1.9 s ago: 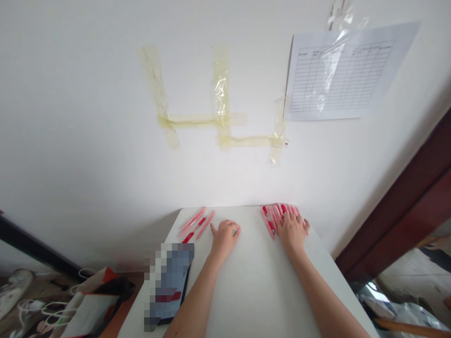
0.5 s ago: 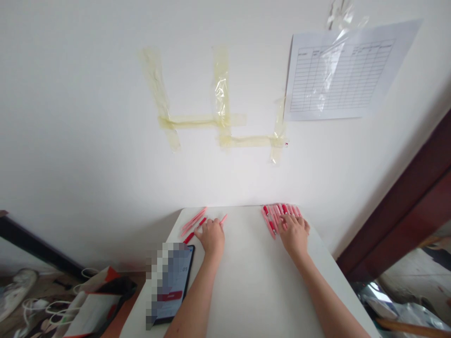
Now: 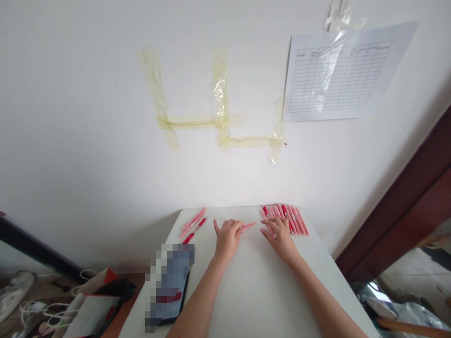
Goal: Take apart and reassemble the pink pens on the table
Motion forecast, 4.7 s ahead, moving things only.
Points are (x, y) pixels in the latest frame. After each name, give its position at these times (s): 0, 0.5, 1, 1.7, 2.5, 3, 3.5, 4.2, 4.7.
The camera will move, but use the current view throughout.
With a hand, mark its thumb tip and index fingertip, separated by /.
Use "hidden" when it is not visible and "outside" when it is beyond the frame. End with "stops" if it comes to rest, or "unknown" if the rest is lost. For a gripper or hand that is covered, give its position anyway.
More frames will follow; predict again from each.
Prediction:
left hand: (242, 230)/(244, 228) (251, 236)/(251, 233) (247, 232)/(248, 229) (245, 232)/(249, 232) (246, 232)/(248, 230) (244, 230)/(246, 228) stops
right hand: (263, 229)/(262, 222) (261, 231)/(260, 233) (266, 227)/(264, 229) (266, 229)/(263, 232) (265, 229)/(266, 230) stops

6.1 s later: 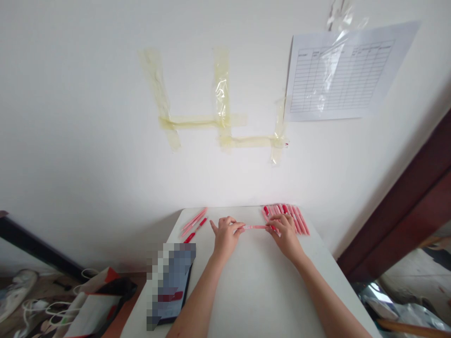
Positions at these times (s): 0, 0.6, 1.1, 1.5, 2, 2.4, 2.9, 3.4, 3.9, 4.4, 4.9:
pink pen barrel: (248, 227) (242, 225) (239, 224) (238, 224) (233, 226) (231, 227) (229, 224) (229, 224) hidden hidden hidden
white pen refill: hidden (252, 225) (250, 222) (246, 221) (238, 221) (236, 221) (233, 219) (234, 219) (236, 221) stops
left hand: (243, 230)/(245, 226) (239, 229)/(241, 226) (236, 228)/(239, 225) (236, 228)/(237, 225) (231, 230)/(231, 228) (230, 230)/(231, 226) (227, 229)/(228, 226) (228, 227)/(230, 223) (232, 226)/(232, 227) stops
right hand: (268, 227)/(267, 226) (273, 224)/(271, 222) (276, 222)/(275, 220) (277, 222)/(276, 220) (270, 226)/(270, 225) (265, 231)/(271, 235) stops

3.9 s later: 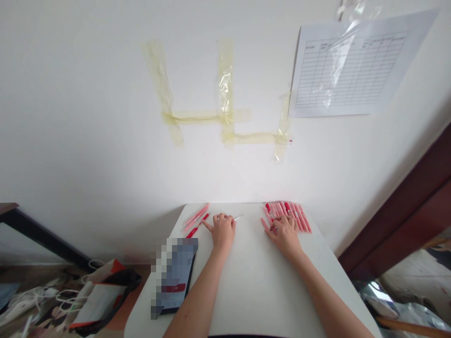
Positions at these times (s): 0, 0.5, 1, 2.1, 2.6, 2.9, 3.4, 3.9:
pink pen barrel: hidden hidden hidden (226, 236) (240, 229) (240, 228) (242, 229) (244, 231)
white pen refill: (238, 217) (239, 217) (240, 218) (253, 232) (247, 226) (247, 225) (252, 228) (254, 232)
left hand: (234, 222)/(234, 223) (233, 223)/(233, 224) (234, 223)/(236, 224) (251, 233)/(251, 233) (243, 228)/(243, 229) (242, 228)/(244, 228) (245, 229)/(245, 230) (249, 232)/(249, 231)
right hand: (267, 229)/(273, 231) (268, 228)/(272, 230) (267, 227)/(271, 229) (264, 230)/(263, 230) (263, 231)/(265, 233) (262, 230)/(265, 233) (261, 229)/(264, 227) (260, 231)/(259, 228)

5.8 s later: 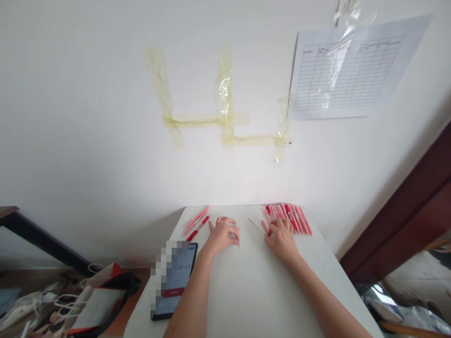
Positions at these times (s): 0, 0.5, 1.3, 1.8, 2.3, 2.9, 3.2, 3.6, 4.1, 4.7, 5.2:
pink pen barrel: (237, 240) (238, 240) (231, 233) (231, 233) (243, 231) (246, 231) (246, 231) (235, 229) (233, 230) (247, 233) (251, 229)
left hand: (239, 243)/(238, 242) (243, 246)/(244, 243) (251, 236)/(252, 237) (252, 235)/(253, 235) (249, 233)/(248, 228) (250, 232)/(252, 227) (251, 232)/(252, 226) (238, 231)/(238, 224) (231, 233)/(230, 231) (247, 232)/(249, 232) (244, 233)/(246, 228)
right hand: (268, 233)/(269, 236) (264, 235)/(268, 238) (259, 237)/(257, 235) (260, 236)/(258, 236) (262, 235)/(264, 236) (262, 235)/(260, 233) (262, 235)/(260, 233) (264, 234)/(262, 231) (265, 233)/(264, 231) (261, 235)/(258, 229) (262, 232)/(260, 229)

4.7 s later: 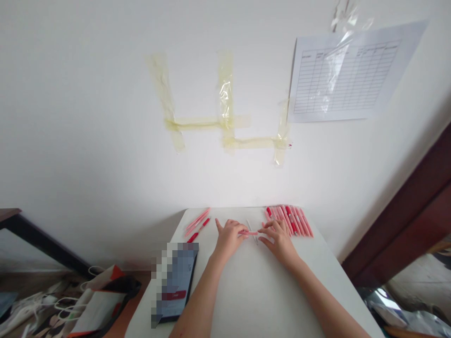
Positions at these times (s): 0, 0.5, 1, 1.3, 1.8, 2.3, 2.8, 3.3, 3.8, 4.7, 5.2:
pink pen barrel: (248, 235) (252, 232) (252, 231) (252, 231) (252, 230) (249, 228) (249, 228) (242, 229) (233, 238) (236, 230) (241, 227)
left hand: (247, 234)/(249, 234) (245, 235)/(247, 230) (245, 229)/(248, 225) (245, 228)/(249, 225) (245, 226)/(248, 220) (241, 224)/(243, 224) (240, 223)/(242, 223) (233, 223)/(235, 225) (235, 225)/(232, 228) (229, 225)/(234, 222) (244, 228)/(246, 224)

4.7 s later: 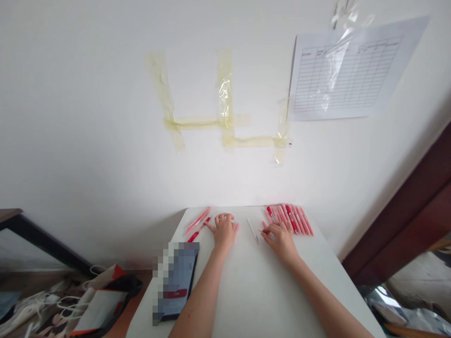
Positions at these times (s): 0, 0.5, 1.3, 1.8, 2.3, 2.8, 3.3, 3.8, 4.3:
small red pen plug: (261, 232) (260, 232) (261, 233) (262, 231) (263, 231) (263, 222) (271, 219) (253, 232) (247, 235)
left hand: (230, 224)/(234, 221) (245, 227)/(247, 223) (238, 232)/(240, 232) (238, 239)/(242, 239) (239, 237)/(244, 238) (239, 236)/(243, 234) (246, 246)/(242, 240) (245, 242)/(242, 237) (242, 240)/(241, 235)
right hand: (263, 232)/(263, 235) (263, 233)/(262, 233) (263, 232)/(262, 233) (263, 232)/(263, 232) (265, 232)/(263, 232) (267, 228)/(263, 222) (272, 220)/(270, 214) (254, 230)/(251, 227) (249, 235)/(247, 233)

